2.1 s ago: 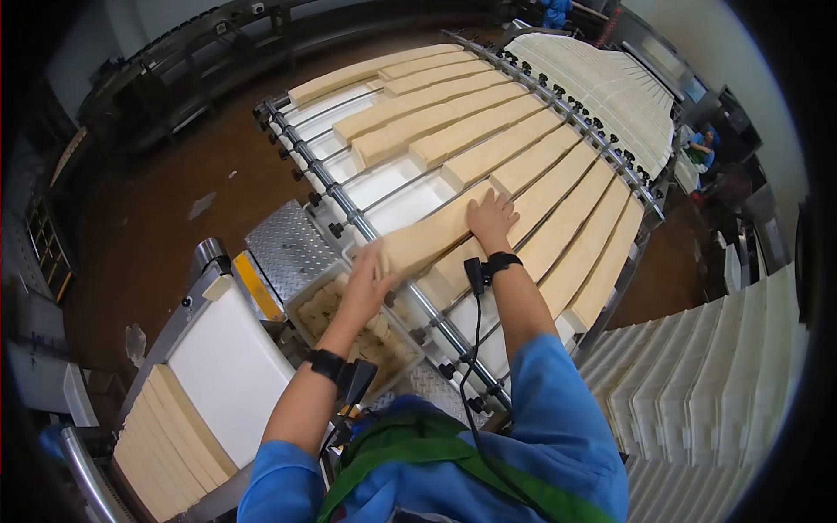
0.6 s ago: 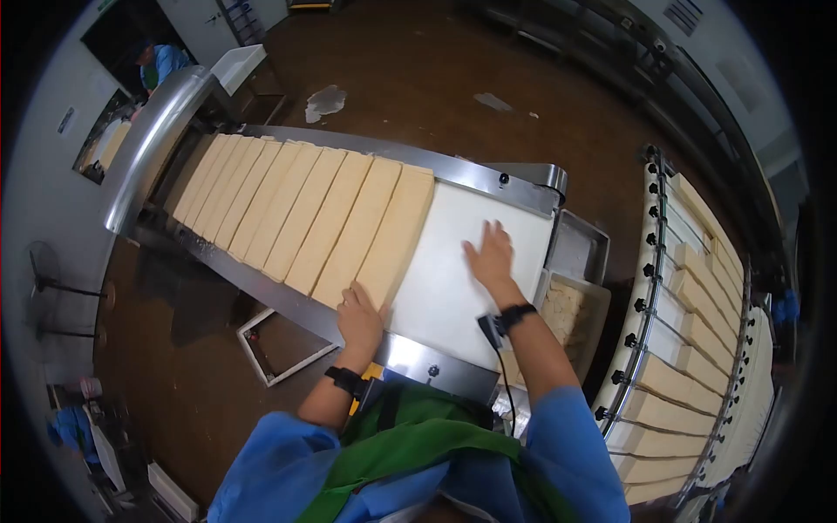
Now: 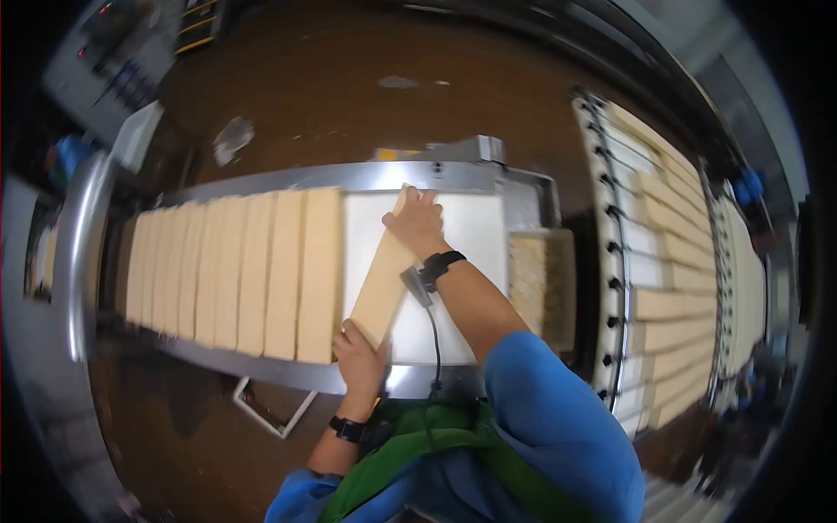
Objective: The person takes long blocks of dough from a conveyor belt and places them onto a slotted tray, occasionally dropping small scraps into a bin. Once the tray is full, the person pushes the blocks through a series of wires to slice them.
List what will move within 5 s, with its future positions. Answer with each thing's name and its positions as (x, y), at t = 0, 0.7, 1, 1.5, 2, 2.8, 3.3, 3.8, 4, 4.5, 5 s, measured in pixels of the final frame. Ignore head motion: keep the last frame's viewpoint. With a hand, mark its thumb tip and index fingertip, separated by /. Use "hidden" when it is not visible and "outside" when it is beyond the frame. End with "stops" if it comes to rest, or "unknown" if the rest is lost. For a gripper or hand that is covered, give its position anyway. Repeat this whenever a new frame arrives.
long dough block: (383, 275) (619, 269) (634, 264) (652, 269) (648, 273) (660, 274) stops
long dough block: (319, 275) (319, 275) (319, 275) (319, 275) (319, 275) (319, 275) (319, 275) (367, 274) (373, 277) (398, 271) (404, 280)
left hand: (388, 343)/(348, 322) (589, 292)/(600, 254) (626, 272)/(640, 242) (620, 272)/(623, 245) (556, 301)/(554, 274) (491, 322)/(484, 297) (425, 335)/(407, 311) (390, 357)/(348, 341) (398, 358)/(351, 342) (417, 358)/(380, 330) (418, 360)/(380, 333)
right hand: (393, 217)/(414, 194) (654, 258)/(662, 269) (659, 270)/(665, 273) (629, 261)/(650, 258) (652, 290)/(654, 283) (647, 372)/(668, 362) (640, 359)/(666, 347) (443, 250)/(455, 218) (369, 226)/(380, 195) (411, 226)/(426, 196) (412, 224)/(435, 193)

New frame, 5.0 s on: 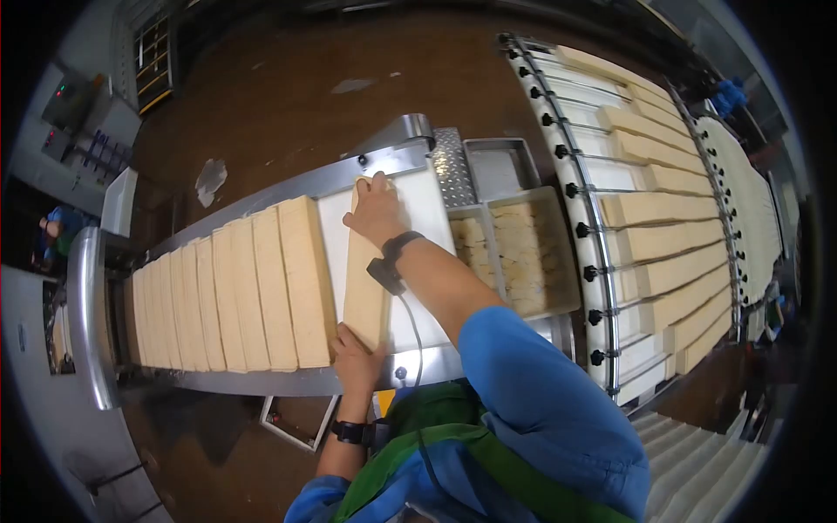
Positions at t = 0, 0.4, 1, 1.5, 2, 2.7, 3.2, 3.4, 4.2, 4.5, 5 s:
long dough block: (368, 272) (458, 254) (593, 164) (609, 171) (600, 169) (622, 173) (623, 175) (620, 174) (630, 174) stops
long dough block: (307, 281) (307, 281) (307, 281) (307, 281) (307, 281) (307, 281) (307, 281) (307, 281) (307, 281) (307, 281) (363, 271)
left hand: (384, 346)/(342, 326) (425, 323)/(394, 290) (565, 173)/(565, 132) (582, 177)/(585, 145) (585, 178)/(591, 153) (566, 179)/(552, 152) (505, 219)/(484, 194) (473, 248)/(454, 222) (383, 329)/(362, 308) (367, 343)/(344, 326) (395, 350)/(350, 337)
right hand: (349, 218)/(367, 184) (464, 205)/(500, 188) (630, 164)/(631, 175) (633, 170)/(642, 171) (607, 147)/(613, 151) (576, 157)/(600, 150) (576, 157)/(599, 157) (581, 164)/(597, 163) (618, 248)/(642, 233) (609, 253)/(639, 229) (408, 225)/(416, 191)

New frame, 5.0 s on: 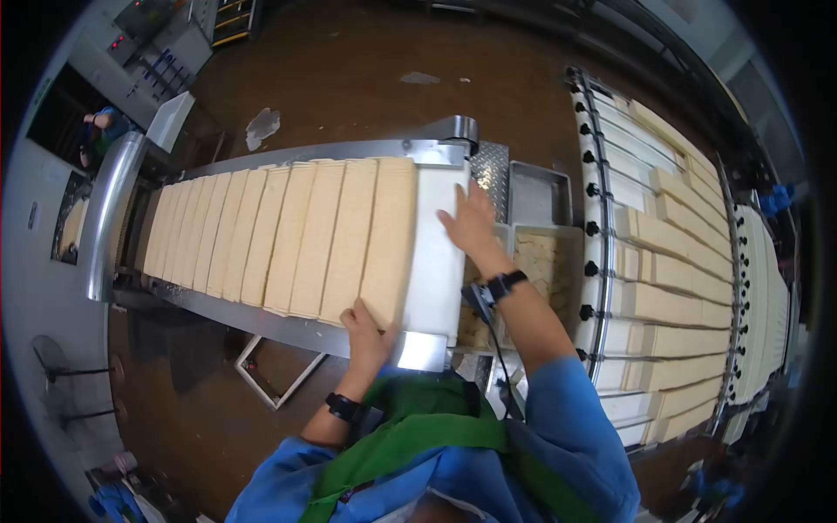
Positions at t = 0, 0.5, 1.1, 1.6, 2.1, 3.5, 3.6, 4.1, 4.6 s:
long dough block: (388, 245) (405, 248) (566, 205) (602, 172) (626, 186) (649, 202) stops
small dough scrap: hidden hidden hidden hidden hidden (620, 254) (619, 252) (620, 249) (597, 240)
left hand: (395, 326)/(357, 300) (406, 328)/(371, 295) (511, 235)/(510, 191) (580, 165)/(583, 130) (599, 175)/(608, 152) (616, 261)/(625, 239) (615, 261)/(624, 239) (612, 262)/(618, 240) (592, 272)/(600, 244)
right hand: (444, 213)/(461, 185) (406, 189)/(432, 165) (610, 184)/(634, 197) (649, 189)/(649, 200) (633, 174)/(644, 181) (626, 245)/(626, 250) (626, 243)/(625, 252) (630, 246)/(642, 251) (629, 244)/(652, 251)

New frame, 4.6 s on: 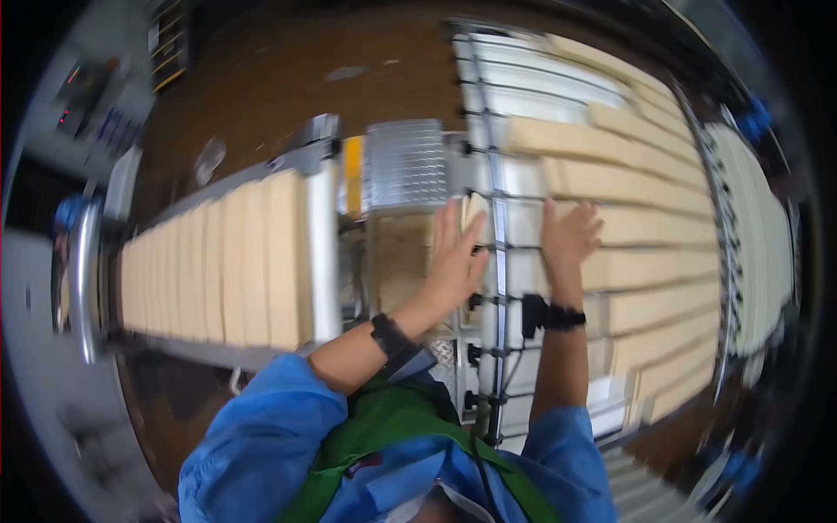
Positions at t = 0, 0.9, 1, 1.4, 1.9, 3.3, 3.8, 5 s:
long dough block: (286, 259) (241, 262) (238, 258) (254, 270) (347, 270) (631, 428) stops
long dough block: (256, 264) (256, 264) (256, 264) (256, 264) (256, 264) (256, 264) (287, 261) (321, 266)
small dough scrap: hidden hidden hidden hidden hidden (541, 445) (365, 336) hidden
left hand: (476, 252)/(477, 217) (290, 317)/(288, 302) (287, 323)/(282, 300) (289, 339)/(261, 318) (320, 331)/(294, 297) (538, 448)/(565, 438) (304, 344)/(270, 326) (314, 325)/(271, 314)
right hand: (539, 203)/(581, 203) (267, 208)/(280, 177) (267, 208)/(272, 176) (264, 208)/(281, 183) (372, 219)/(425, 197) (624, 394)/(652, 385) (359, 259)/(367, 224) (291, 213)/(311, 170)

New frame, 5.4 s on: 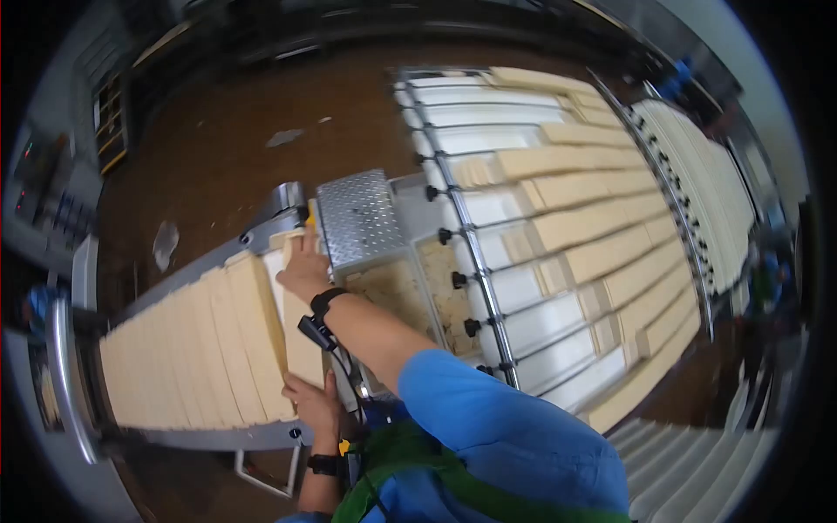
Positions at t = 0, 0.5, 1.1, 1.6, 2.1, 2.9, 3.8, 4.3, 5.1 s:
long dough block: (302, 318) (414, 186) (475, 139) (501, 137) stops
long dough block: (260, 337) (260, 337) (260, 337) (260, 337) (266, 331) (306, 322) (584, 391) (603, 377) (626, 370)
left hand: (331, 376)/(288, 374) (378, 246)/(358, 198) (436, 146)/(440, 127) (409, 142)/(404, 126) (296, 393)/(261, 386) (315, 392)/(277, 371) (535, 438)/(557, 412) (544, 394)/(550, 393) (276, 411)/(241, 406)
right hand: (287, 276)/(304, 236) (473, 139)/(507, 141) (516, 128)/(536, 128) (517, 130)/(541, 128) (398, 204)/(398, 179) (293, 280)/(320, 243) (624, 345)/(626, 347) (603, 347)/(622, 335) (224, 308)/(224, 278)

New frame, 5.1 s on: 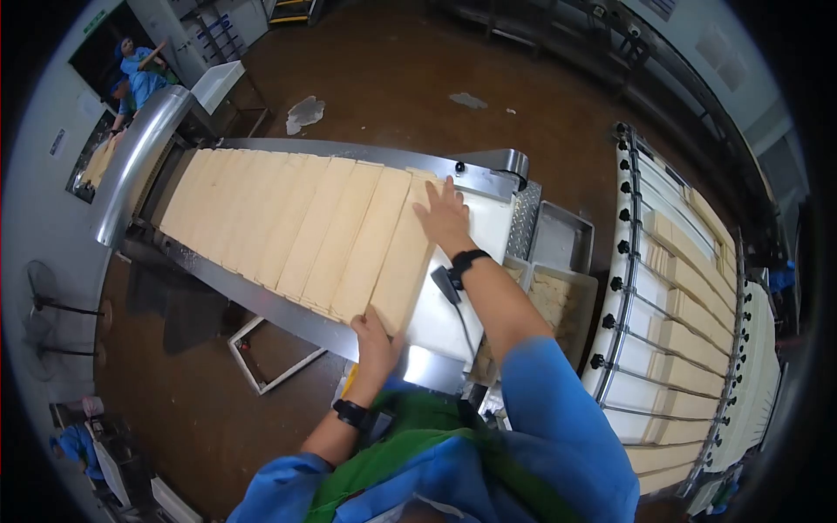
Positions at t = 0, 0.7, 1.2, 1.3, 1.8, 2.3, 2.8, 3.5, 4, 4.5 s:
long dough block: (407, 254) (526, 297) (637, 415) (629, 427) (630, 432) (636, 433) (624, 428) (647, 430) stops
long dough block: (371, 245) (371, 245) (371, 245) (371, 245) (371, 245) (371, 245) (371, 245) (375, 247) (393, 256) (550, 314)
left hand: (401, 333)/(368, 307) (467, 324)/(467, 287) (590, 416)/(621, 387) (590, 436)/(620, 411) (590, 450)/(613, 428) (597, 444)/(619, 428) (596, 403)/(620, 394) (365, 316)/(334, 291) (376, 320)/(348, 286) (492, 336)/(500, 295)
right hand: (418, 210)/(435, 186) (566, 277)/(590, 287) (664, 417)/(659, 429) (658, 423)/(652, 435) (659, 421)/(651, 428) (659, 425)/(661, 432) (667, 418)/(672, 433) (406, 234)/(423, 205) (410, 202)/(436, 187) (604, 312)/(631, 325)

